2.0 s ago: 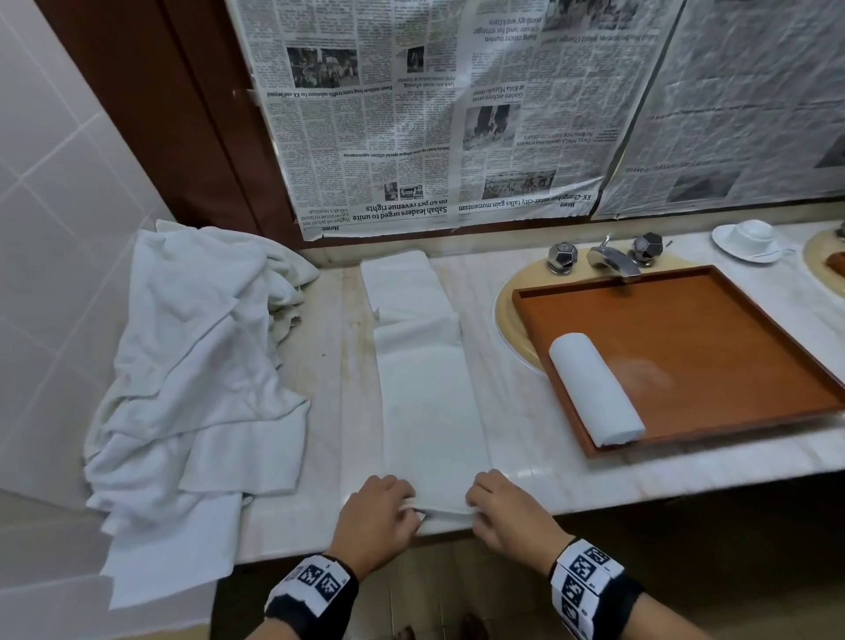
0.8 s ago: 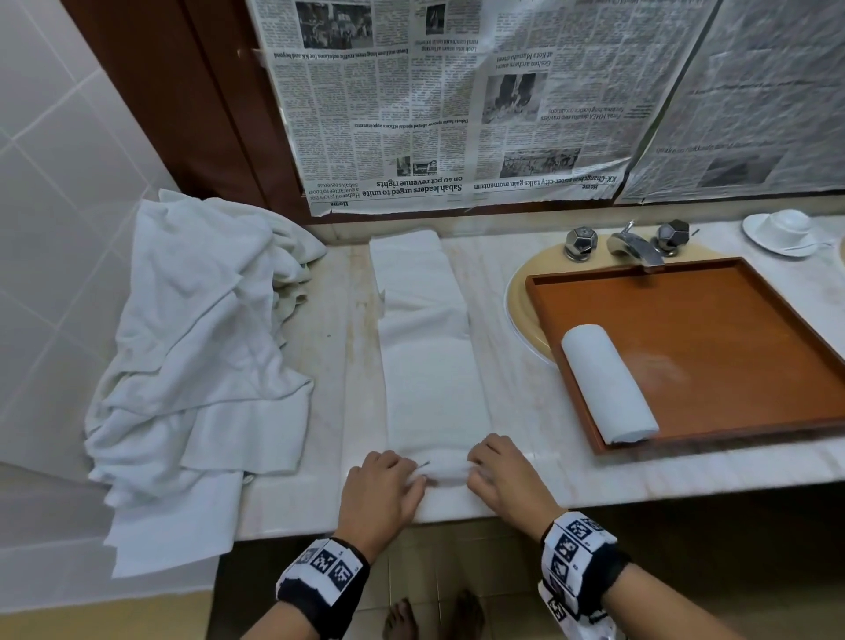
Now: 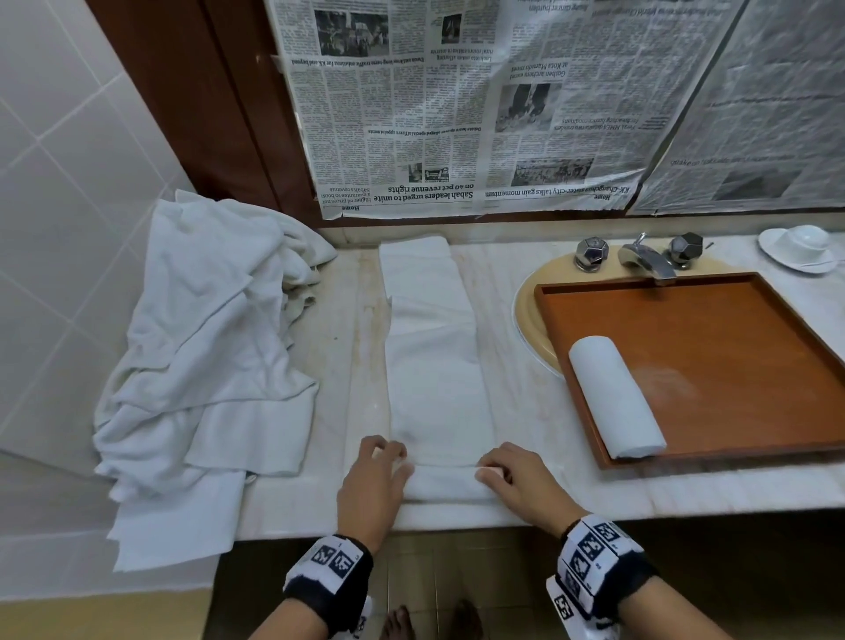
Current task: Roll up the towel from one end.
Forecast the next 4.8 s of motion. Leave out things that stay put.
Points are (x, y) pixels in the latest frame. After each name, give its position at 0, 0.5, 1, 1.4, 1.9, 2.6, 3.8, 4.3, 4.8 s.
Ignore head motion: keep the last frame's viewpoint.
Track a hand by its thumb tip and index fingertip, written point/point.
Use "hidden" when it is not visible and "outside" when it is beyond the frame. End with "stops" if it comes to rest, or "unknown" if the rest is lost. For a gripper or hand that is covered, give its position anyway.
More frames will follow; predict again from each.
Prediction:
left hand: (408, 463)/(405, 459) (432, 512)/(428, 485) (417, 470)/(420, 463) (417, 475)/(417, 465) (429, 484)/(418, 450) (404, 456)/(400, 460) (406, 447)/(401, 441) (408, 440)/(410, 432) (431, 477)/(413, 441)
right hand: (478, 470)/(478, 475) (479, 520)/(477, 493) (482, 466)/(477, 452) (480, 498)/(475, 476) (476, 461)/(471, 453) (475, 455)/(472, 451) (457, 452)/(459, 434) (465, 439)/(465, 435) (464, 465)/(464, 450)

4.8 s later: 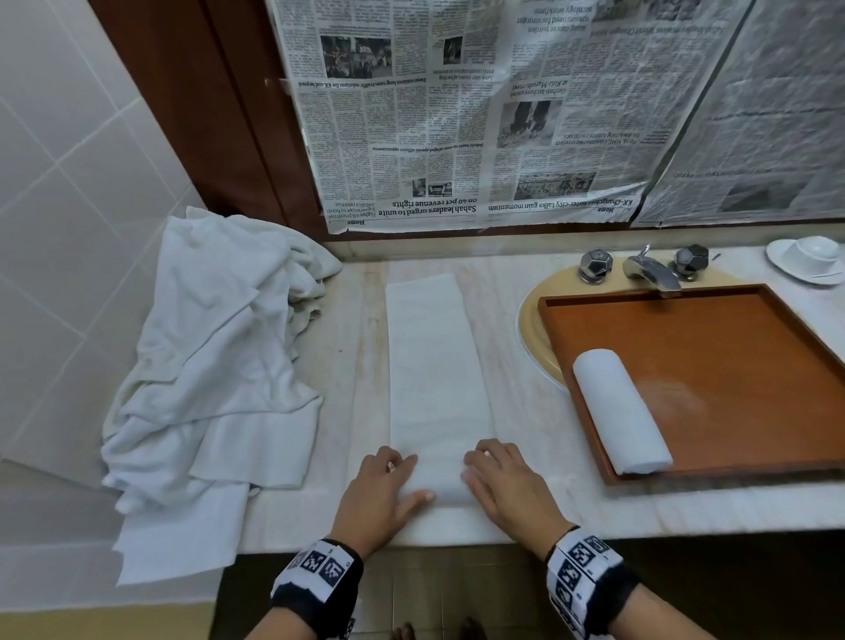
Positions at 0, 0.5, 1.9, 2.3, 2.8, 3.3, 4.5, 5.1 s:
white hand towel: (437, 395) (439, 394) (445, 408) (446, 405) (444, 407) (446, 414) (449, 424) (451, 431)
left hand: (432, 492)/(416, 455) (434, 488)/(420, 460) (438, 469)/(433, 455) (437, 487)/(427, 438) (441, 459)/(428, 439) (448, 471)/(422, 451) (447, 490)/(433, 442) (441, 483)/(422, 437)
right hand: (467, 480)/(467, 464) (464, 478)/(463, 455) (466, 502)/(469, 477) (456, 478)/(462, 459) (456, 488)/(465, 451) (459, 461)/(464, 457) (459, 474)/(468, 466) (468, 462)/(477, 463)

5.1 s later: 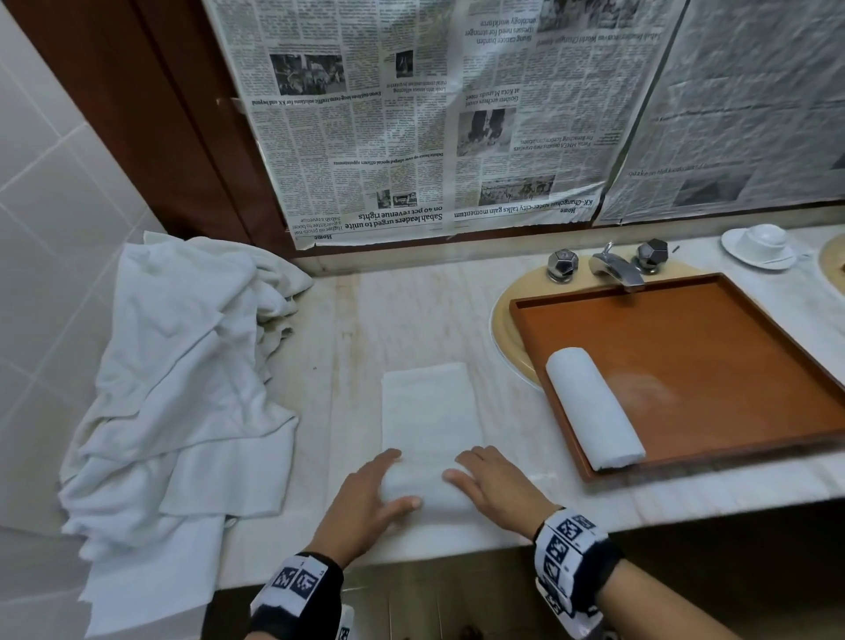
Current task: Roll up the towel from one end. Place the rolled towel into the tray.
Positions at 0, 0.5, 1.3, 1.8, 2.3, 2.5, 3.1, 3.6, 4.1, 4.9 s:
white hand towel: (429, 442) (427, 448) (430, 459) (429, 466) (432, 465) (428, 465) (419, 464) (417, 466) (445, 484) (638, 389)
left hand: (422, 496)/(401, 450) (428, 497)/(415, 466) (438, 497)/(418, 455) (440, 501)/(415, 453) (438, 498)/(420, 447) (436, 489)/(420, 449) (419, 483)/(405, 440) (413, 471)/(394, 433) (437, 473)/(430, 450) (617, 389)/(586, 350)
right hand: (447, 472)/(458, 471) (436, 509)/(448, 466) (456, 533)/(449, 464) (474, 531)/(462, 465) (452, 493)/(453, 453) (459, 538)/(453, 466) (451, 492)/(441, 435) (434, 492)/(442, 441) (450, 532)/(469, 489) (649, 393)/(659, 380)

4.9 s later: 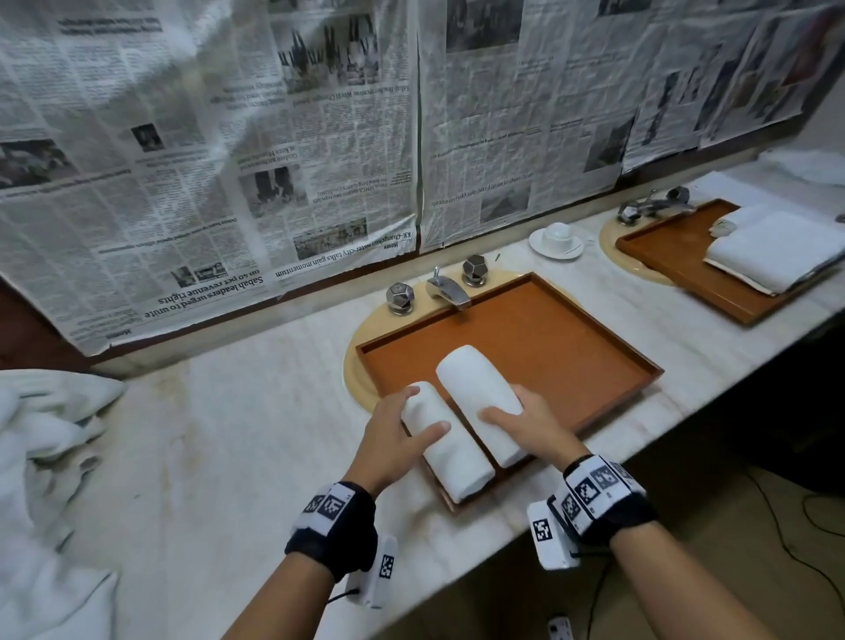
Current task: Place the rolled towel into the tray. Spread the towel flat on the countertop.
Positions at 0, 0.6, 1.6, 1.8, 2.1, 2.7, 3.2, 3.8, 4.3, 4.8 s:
white hand towel: (483, 402) (478, 416) (477, 417) (476, 417) (475, 417) (477, 414) (489, 414) stops
left hand: (447, 422)/(418, 387) (467, 440)/(427, 395) (462, 440)/(422, 395) (462, 440)/(423, 396) (463, 439)/(424, 395) (448, 441)/(412, 399) (291, 500)/(264, 459) outside outside outside
right hand: (481, 412)/(490, 394) (482, 395)/(483, 398) (470, 415)/(474, 385) (471, 413)/(473, 396) (474, 410)/(482, 374) (462, 414)/(478, 376) (349, 482)/(365, 420) (48, 617)/(76, 534) outside outside

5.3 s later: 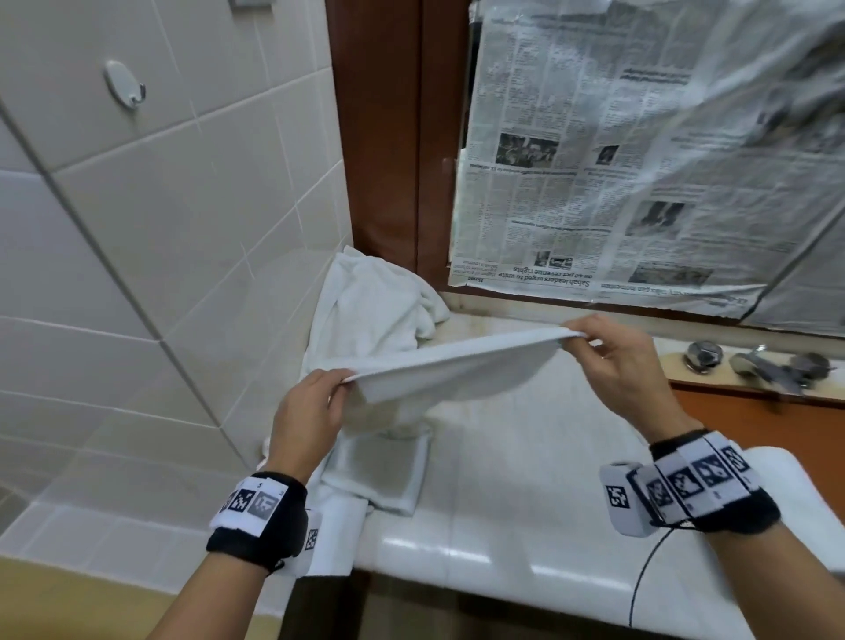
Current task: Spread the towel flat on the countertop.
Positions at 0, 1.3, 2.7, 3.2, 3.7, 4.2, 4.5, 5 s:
white hand towel: (429, 376) (484, 478) (549, 584) (550, 554) (545, 522) (537, 515) (532, 501) (526, 485)
left hand: (342, 388)/(352, 378) (464, 449)/(464, 461) (450, 487)/(453, 504) (471, 422)/(464, 432) (459, 378)/(455, 396) (456, 365)/(450, 383) (462, 349)/(458, 364) (478, 319)/(479, 330)
right hand: (564, 338)/(557, 334) (563, 490)/(551, 486) (773, 583)/(765, 604) (820, 504)/(801, 512) (786, 435)/(778, 450) (747, 429)/(740, 438) (719, 392)/(715, 405) (659, 345)/(654, 353)

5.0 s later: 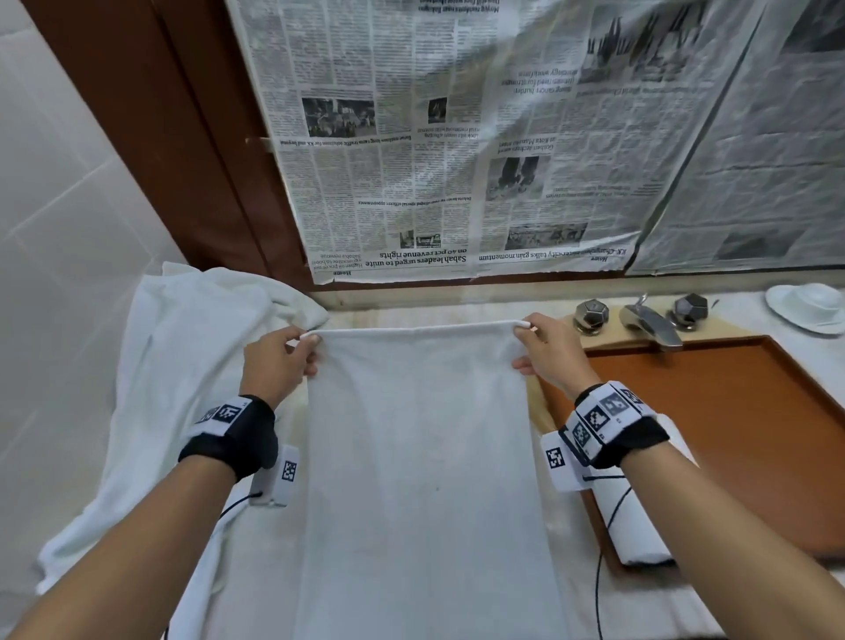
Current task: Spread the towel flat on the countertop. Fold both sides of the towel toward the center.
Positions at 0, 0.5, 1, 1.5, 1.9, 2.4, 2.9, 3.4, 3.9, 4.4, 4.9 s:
white hand towel: (425, 491) (422, 480) (425, 467) (422, 478) (422, 478) (422, 478) (422, 478) (422, 478) (422, 478) (421, 471) (431, 458)
left hand: (313, 335)/(317, 346) (338, 327)/(339, 343) (344, 313)/(344, 325) (394, 366)/(385, 349) (363, 367)/(349, 348) (369, 415)/(356, 390) (382, 445)/(369, 413) (449, 388)/(440, 374) (498, 343)/(481, 338) (483, 335)/(482, 338) (486, 326)/(488, 328)
right hand: (520, 327)/(516, 337) (492, 327)/(488, 334) (485, 314)/(486, 324) (425, 373)/(429, 345) (465, 359)/(478, 339) (454, 406)/(464, 380) (465, 439)/(475, 410) (508, 440)/(517, 436) (497, 450)/(506, 436) (509, 422)/(515, 419) (519, 413)/(519, 411)

